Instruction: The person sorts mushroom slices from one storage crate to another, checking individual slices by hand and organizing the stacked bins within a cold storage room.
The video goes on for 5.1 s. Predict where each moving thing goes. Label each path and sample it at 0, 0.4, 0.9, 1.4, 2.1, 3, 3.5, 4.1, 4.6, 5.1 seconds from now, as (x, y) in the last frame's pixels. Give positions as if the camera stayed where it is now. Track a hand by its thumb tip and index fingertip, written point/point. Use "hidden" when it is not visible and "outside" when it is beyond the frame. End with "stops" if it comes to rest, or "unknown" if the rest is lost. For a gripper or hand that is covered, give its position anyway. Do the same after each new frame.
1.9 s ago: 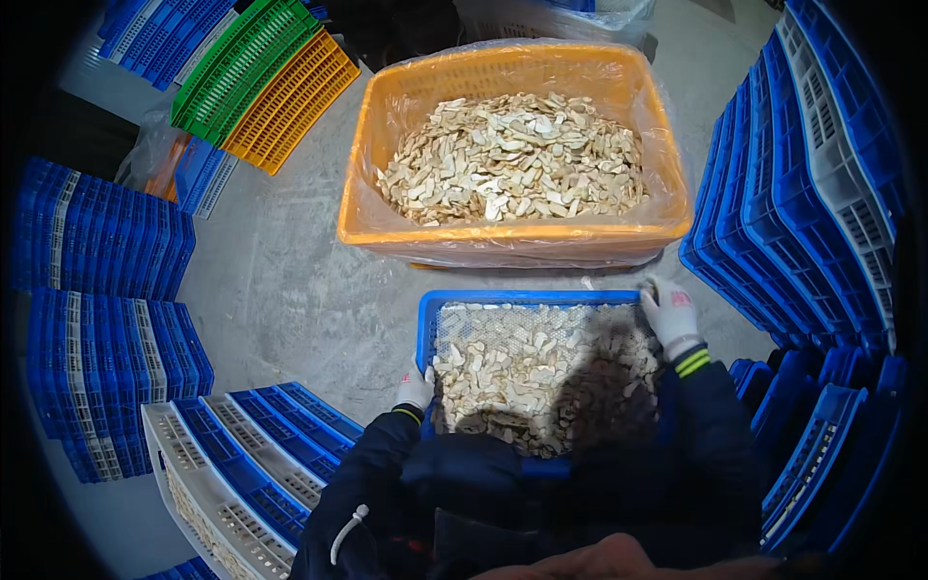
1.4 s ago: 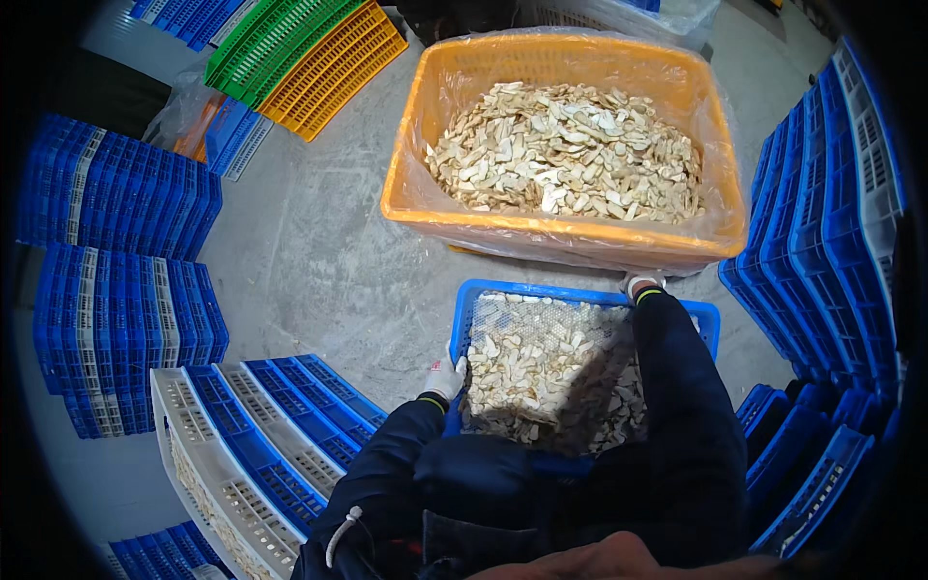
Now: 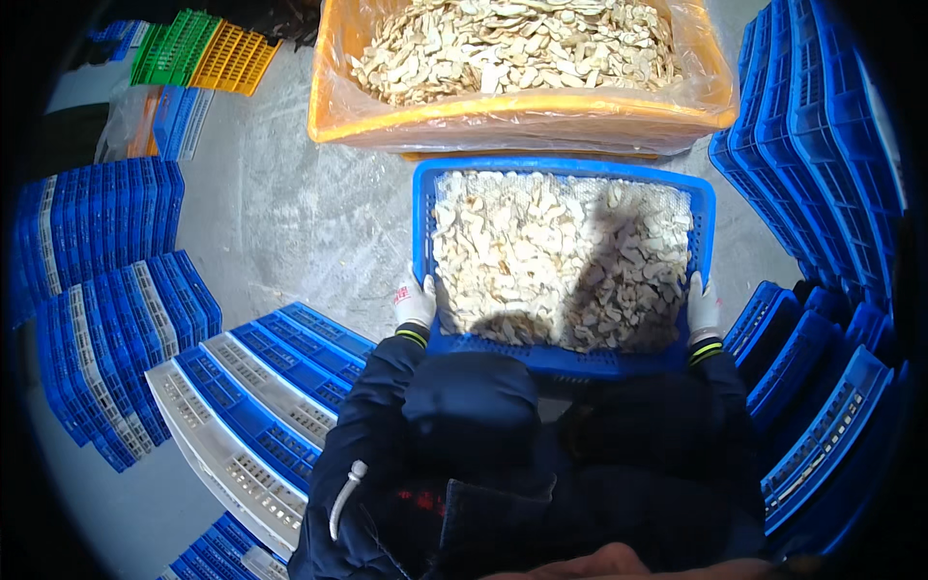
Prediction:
blue perforated plastic tray: (560, 265) (562, 266) (563, 263) (560, 267) (570, 272) (488, 385) (307, 320) (340, 234) (341, 263) (296, 238)
translucent white mesh liner sheet: (560, 261) (562, 264) (563, 263) (560, 264) (570, 272) (488, 385) (314, 315) (304, 226) (342, 255) (304, 238)
batch of dried mushroom slices: (558, 264) (560, 266) (564, 255) (561, 250) (570, 254) (486, 331) (254, 246) (299, 138) (309, 210) (290, 153)
single dried mushroom slice: hidden hidden hidden hidden hidden hidden hidden (638, 382) (709, 268) hidden
left hand: (430, 274)/(409, 256) (427, 276)/(408, 256) (425, 272)/(404, 251) (425, 278)/(411, 259) (426, 285)/(415, 271) (272, 382)/(274, 389) (146, 474)/(150, 474) (261, 452)/(267, 441) (245, 474)/(252, 469) (199, 412)/(205, 411)
right hand: (699, 274)/(702, 271) (701, 266)/(704, 262) (711, 260)/(713, 257) (701, 265)/(706, 259) (699, 270)/(702, 268) (713, 337)/(713, 325) (747, 152)/(738, 130) (656, 390)/(668, 385) (683, 264)/(690, 259) (589, 162)/(660, 121)

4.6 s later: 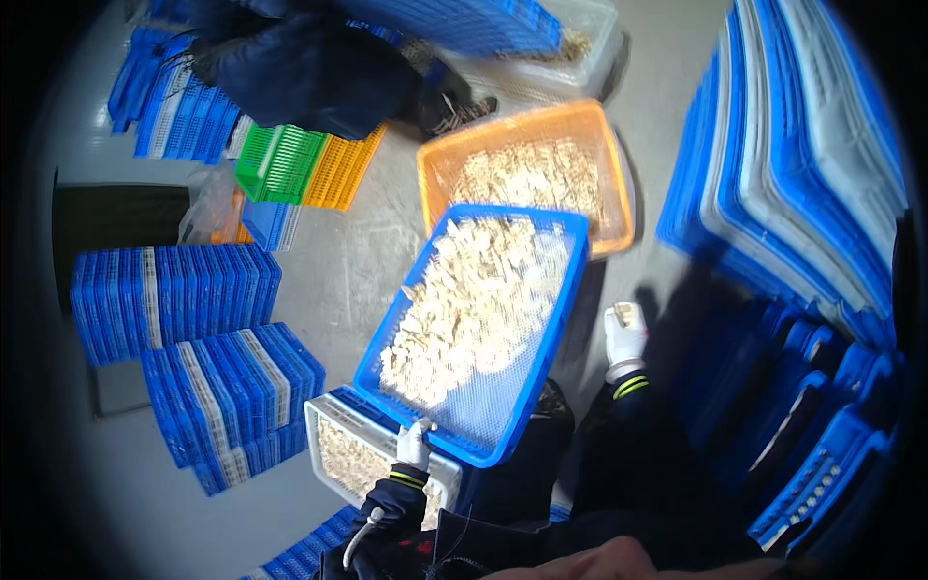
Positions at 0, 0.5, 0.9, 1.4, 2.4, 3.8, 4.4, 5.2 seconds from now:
blue perforated plastic tray: (473, 328) (464, 320) (470, 299) (460, 292) (437, 271) (437, 296) (465, 300) (461, 306)
translucent white mesh liner sheet: (473, 325) (467, 320) (473, 297) (469, 286) (441, 251) (488, 279) (521, 289) (478, 127)
batch of dried mushroom slices: (457, 307) (456, 290) (467, 246) (524, 180) (501, 163) (483, 232) (476, 240) (492, 257)
handful of dried mushroom slices: hidden hidden hidden hidden hidden (416, 212) (492, 158) (656, 67)
left hand: (423, 426)/(425, 424) (417, 389)/(411, 393) (401, 364)/(393, 369) (371, 314)/(370, 326) (413, 327)/(407, 352) (405, 313)/(372, 326) (421, 344)/(400, 353) (420, 333)/(404, 344)
right hand: (610, 313)/(614, 310) (560, 285)/(593, 255) (587, 287)/(600, 265) (609, 284)/(607, 272) (411, 251)/(403, 222) (444, 206)/(441, 208) (499, 240)/(511, 232) (652, 64)/(611, 62)

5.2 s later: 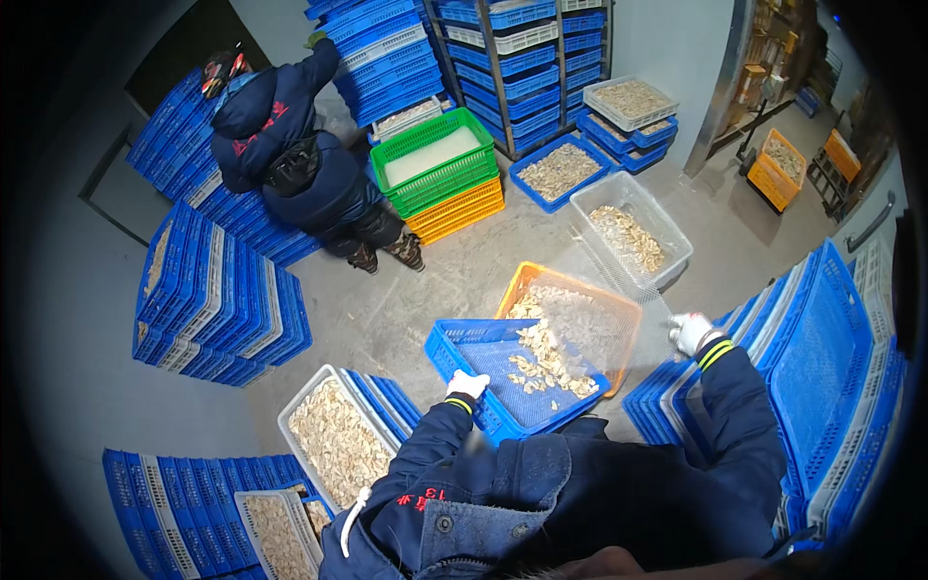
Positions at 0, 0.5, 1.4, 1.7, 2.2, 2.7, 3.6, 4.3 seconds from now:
blue perforated plastic tray: (515, 377) (510, 374) (506, 387) (506, 382) (503, 377) (520, 370) (517, 376) (511, 355)
translucent white mesh liner sheet: (602, 312) (615, 328) (594, 388) (584, 384) (578, 391) (617, 377) (636, 371) (655, 347)
batch of dried mushroom slices: (548, 362) (542, 361) (537, 358) (535, 350) (532, 348) (553, 339) (549, 343) (559, 324)
handful of dried mushroom slices: (676, 333) (694, 395) (663, 427) (657, 424) (659, 414) (695, 412) (712, 412) (724, 403)
left hand: (485, 378)/(460, 378) (483, 381)/(455, 376) (463, 435)/(440, 430) (456, 432)/(441, 426) (484, 395)/(471, 398) (534, 379)/(534, 379) (548, 385)/(549, 391) (553, 303)/(536, 286)
right hand: (675, 333)/(663, 322) (693, 391)/(687, 374) (657, 422)/(653, 413) (653, 422)/(648, 413) (656, 413)/(650, 408) (692, 410)/(685, 402) (711, 408)/(703, 400) (724, 400)/(715, 388)

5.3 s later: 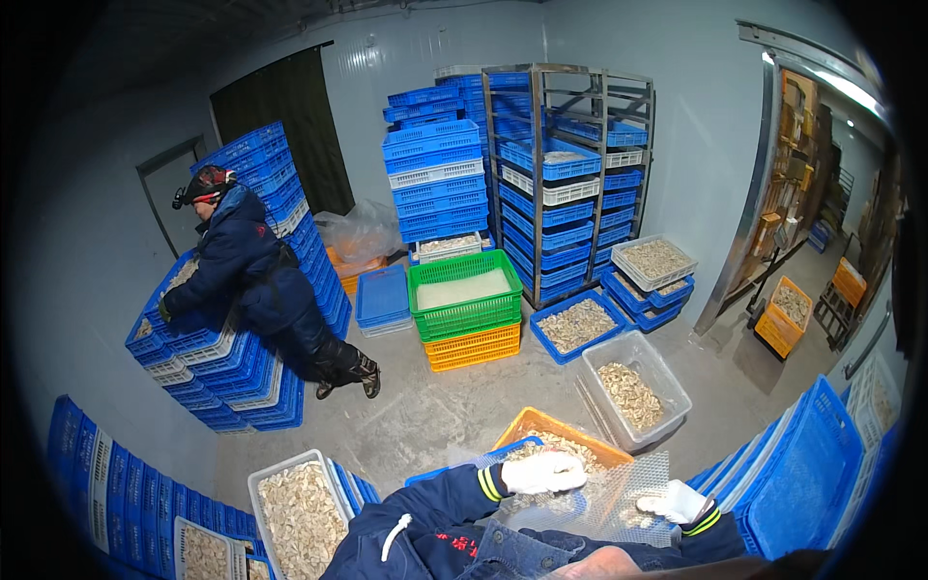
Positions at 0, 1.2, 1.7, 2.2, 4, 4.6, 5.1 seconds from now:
blue perforated plastic tray: (471, 471) (515, 497) (499, 489) (482, 513) (496, 509) (472, 529) (474, 526)
translucent white mesh liner sheet: (594, 500) (819, 472) (799, 486) stops
batch of dried mushroom slices: hidden (547, 492) (535, 472) (520, 488) (529, 483) (518, 500) (523, 505)
handful of dried mushroom slices: (638, 509) (799, 548) hidden hidden hidden hidden hidden
left hand: (582, 479)/(575, 484) (557, 480)/(548, 455) (494, 490)/(477, 473) (417, 539)/(397, 541) (447, 540)/(427, 537) (404, 557)/(400, 560) (428, 529)/(423, 525)
right hand: (641, 509)/(633, 502) (814, 542)/(815, 533) unknown

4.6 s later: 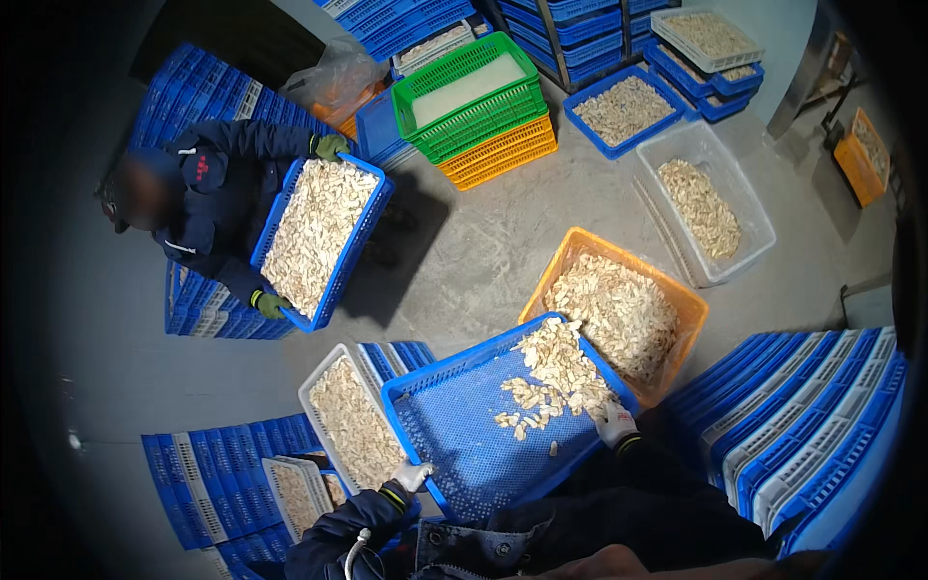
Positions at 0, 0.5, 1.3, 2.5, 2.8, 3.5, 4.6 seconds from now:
blue perforated plastic tray: (505, 418) (510, 408) (514, 416) (502, 407) (503, 404) (507, 399) (531, 434)
batch of dried mushroom slices: (558, 374) (571, 374) (577, 366) (590, 358) (545, 384) (538, 378) (549, 422)
left hand: (431, 468)/(430, 468) (455, 426)/(451, 419) (448, 471)/(427, 454) (433, 466)/(415, 449) (423, 463)/(419, 456) (438, 472)/(431, 470) (443, 488)/(443, 487)
right hand: (596, 417)/(601, 407) (586, 432)/(590, 416) (554, 451)/(563, 423) (530, 447)/(535, 423) (528, 443)/(534, 425) (539, 429)/(538, 407) (630, 370)/(635, 361)

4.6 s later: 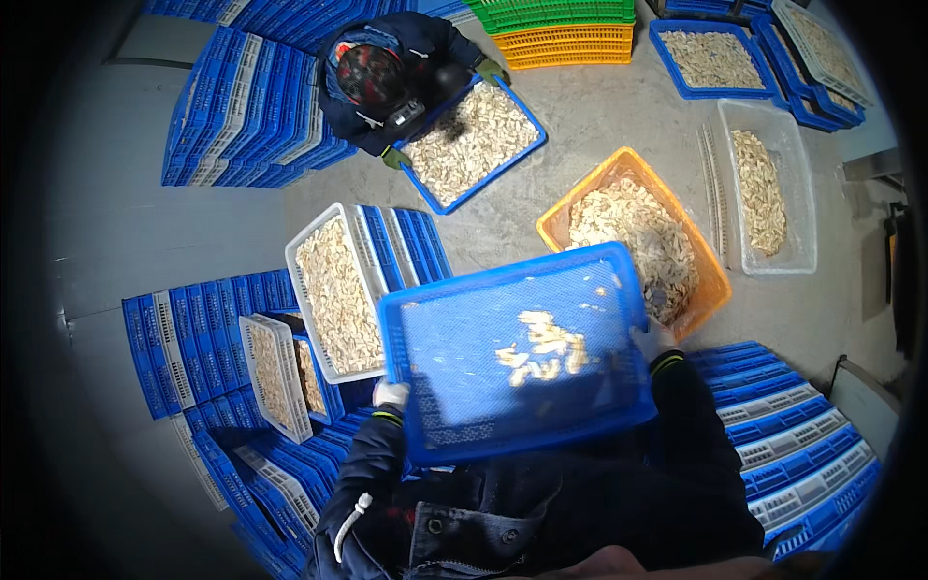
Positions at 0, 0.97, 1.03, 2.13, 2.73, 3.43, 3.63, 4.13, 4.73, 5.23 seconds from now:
blue perforated plastic tray: (518, 352) (509, 395) (524, 389) (535, 345) (547, 334) (548, 323) (550, 326) (539, 332) (539, 333) (547, 336)
batch of dried mushroom slices: (542, 349) (489, 438) (504, 431) (540, 371) (549, 355) (530, 356) stops
left hand: (410, 381)/(410, 380) (431, 342)/(432, 330) (432, 339)/(430, 326) (469, 281)/(462, 275) (490, 270)/(490, 269) (491, 277)/(488, 265) (491, 281)/(487, 270) (483, 290)/(476, 283) (528, 290)/(534, 277) (529, 287)/(539, 275)
right hand: (639, 325)/(646, 318) (590, 475)/(608, 478) (583, 469)/(599, 471) (584, 405)/(578, 403) (595, 396)/(587, 393) (565, 344)/(585, 333) (556, 332)/(576, 322) (547, 340)/(559, 337) (560, 329)/(583, 314) (562, 331)/(586, 314)

